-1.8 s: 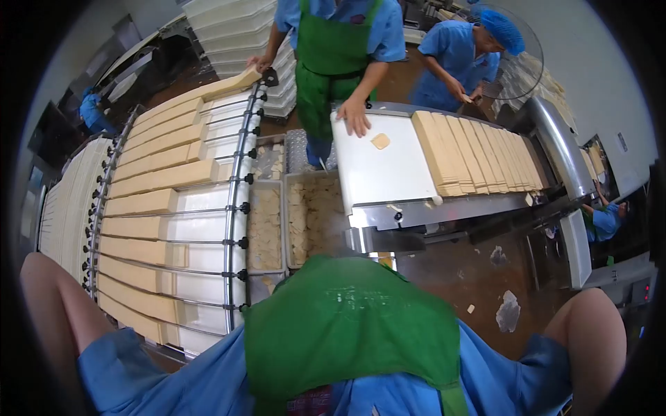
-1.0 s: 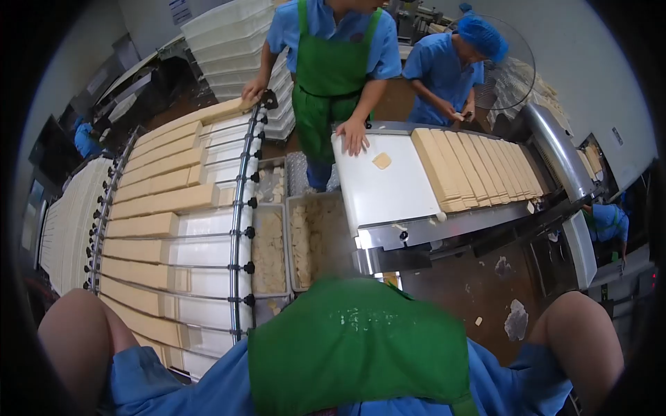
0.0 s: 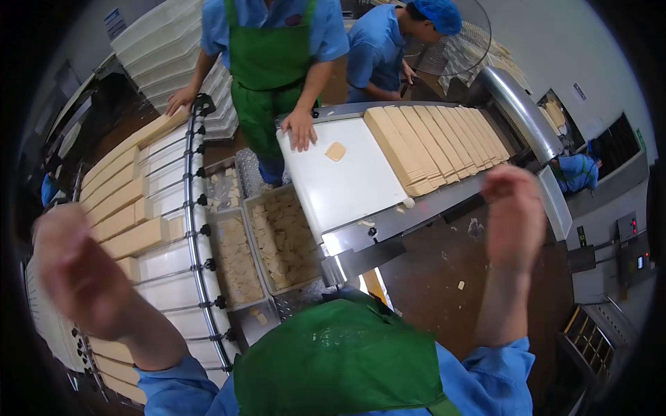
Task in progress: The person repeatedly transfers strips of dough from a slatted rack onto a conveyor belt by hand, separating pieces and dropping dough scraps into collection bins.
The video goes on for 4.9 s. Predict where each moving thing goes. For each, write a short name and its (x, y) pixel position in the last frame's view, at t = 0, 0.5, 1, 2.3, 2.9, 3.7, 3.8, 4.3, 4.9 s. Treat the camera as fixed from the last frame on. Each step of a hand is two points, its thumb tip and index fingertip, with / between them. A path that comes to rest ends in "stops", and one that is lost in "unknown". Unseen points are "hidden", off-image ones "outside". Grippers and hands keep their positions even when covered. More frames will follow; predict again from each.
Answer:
long dough strip: (393, 151) (393, 151) (398, 151) (251, 206) (178, 291) (139, 292) stops
long dough strip: (428, 145) (428, 145) (428, 145) (428, 145) (428, 145) (428, 145) (428, 145) (428, 145) (411, 147)
small dough scrap: hidden hidden hidden hidden (176, 279) (215, 251) (222, 233) hidden hidden
left hand: (66, 268)/(80, 252) (365, 158)/(361, 159) (389, 122)/(384, 110) (187, 209)/(184, 211) (138, 296)/(139, 297) (169, 266)/(166, 263) (182, 251)/(179, 248) (321, 178)/(321, 176) (399, 126)/(398, 116)
right hand: (519, 181)/(508, 172) (421, 189)/(428, 187) (407, 188)/(426, 182) (308, 202)/(307, 179) (209, 284)/(199, 272) (259, 263)/(255, 253) (285, 257)/(281, 249) (432, 195)/(435, 194) (435, 180)/(442, 178)

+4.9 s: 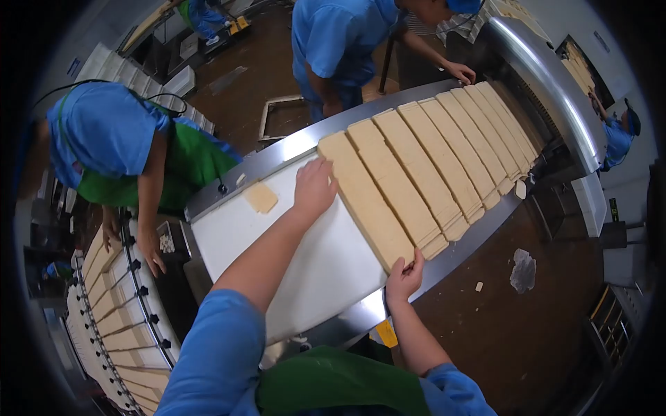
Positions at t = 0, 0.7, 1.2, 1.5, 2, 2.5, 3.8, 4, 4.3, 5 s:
long dough strip: (364, 204) (295, 262) (250, 313) (191, 347) (162, 353) (135, 360) stops
long dough strip: (418, 175) (418, 175) (418, 175) (418, 175) (418, 175) (418, 175) (418, 175) (384, 202) (380, 208) (270, 309)
left hand: (333, 182)/(329, 165) (260, 219)/(233, 211) (195, 320)/(191, 316) (144, 357)/(147, 353) (137, 361)/(135, 357) (151, 381)/(151, 385) (325, 206)/(323, 196) (366, 154)/(356, 135) (365, 160)/(342, 142) (224, 310)/(207, 307)
right hand: (401, 260)/(416, 250) (341, 297)/(352, 277) (294, 324)/(288, 292) (225, 359)/(214, 334) (169, 370)/(167, 365) (165, 368)/(170, 368) (417, 256)/(431, 246) (416, 255)/(430, 244) (418, 256)/(426, 244) (325, 314)/(315, 284)

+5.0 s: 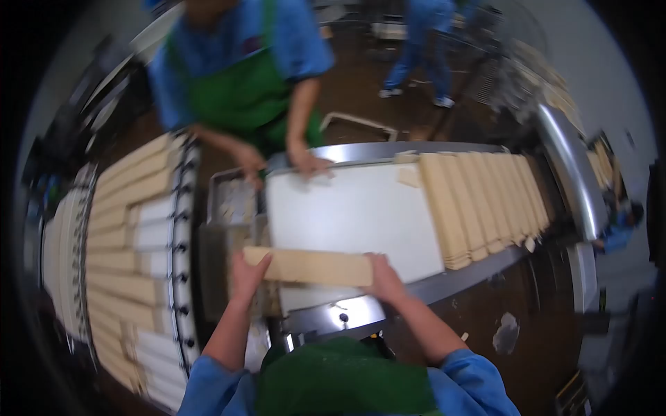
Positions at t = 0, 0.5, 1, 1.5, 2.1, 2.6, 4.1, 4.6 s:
long dough strip: (314, 267) (181, 334) (153, 347) (148, 340) (128, 336) stops
long dough strip: (457, 206) (457, 206) (457, 206) (457, 206) (457, 206) (457, 206) (319, 253) (246, 290)
small dough scrap: hidden hidden (180, 358) (174, 353) (212, 331) hidden hidden hidden
left hand: (270, 256)/(249, 250) (135, 323)/(141, 323) (130, 327)/(131, 330) (123, 326)/(122, 330) (139, 320)/(137, 317) (243, 281)/(243, 278) (295, 218)/(274, 214) (182, 280)/(180, 277)
right hand: (361, 284)/(363, 256) (227, 342)/(222, 325) (180, 359)/(178, 355) (177, 358)/(172, 348) (216, 339)/(218, 327) (398, 297)/(399, 293) (367, 288)/(377, 263) (291, 314)/(288, 282)

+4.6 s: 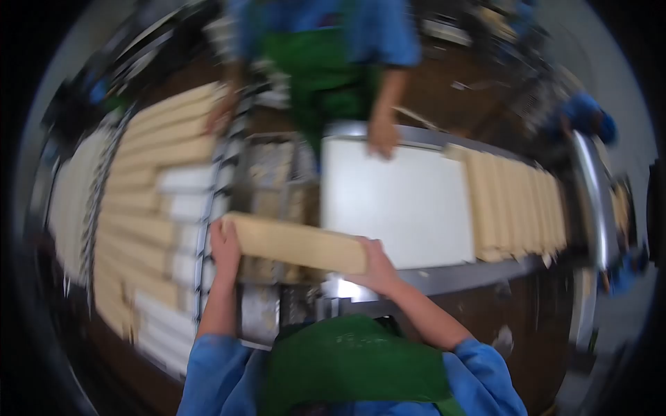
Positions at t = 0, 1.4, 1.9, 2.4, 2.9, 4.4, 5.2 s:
long dough strip: (297, 244) (147, 305) (134, 293) stops
long dough strip: (482, 205) (482, 205) (482, 205) (482, 205) (482, 205) (396, 216) (314, 238)
small dough scrap: hidden (171, 321) (206, 326) hidden hidden hidden hidden
left hand: (230, 222)/(226, 220) (125, 288)/(122, 291) (159, 302)/(159, 300) (229, 260)/(230, 259) (396, 227)/(393, 226) (388, 163)/(378, 145) (232, 222)/(235, 223)
right hand: (351, 272)/(356, 238) (172, 325)/(170, 317) (203, 319)/(209, 324) (360, 297)/(359, 291) (465, 253)/(474, 252) (419, 257)/(441, 240) (365, 273)/(374, 238)

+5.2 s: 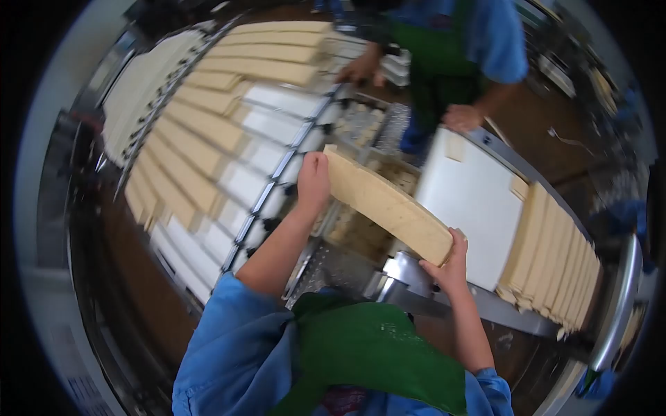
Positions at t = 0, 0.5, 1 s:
long dough strip: (387, 206) (206, 265) (186, 251)
small dough scrap: hidden (243, 285) (209, 280)
left hand: (324, 155)/(324, 157) (167, 232)/(172, 231) (160, 218)/(159, 218)
right hand: (426, 259)/(451, 229) (238, 301)/(237, 292) (205, 291)/(205, 283)

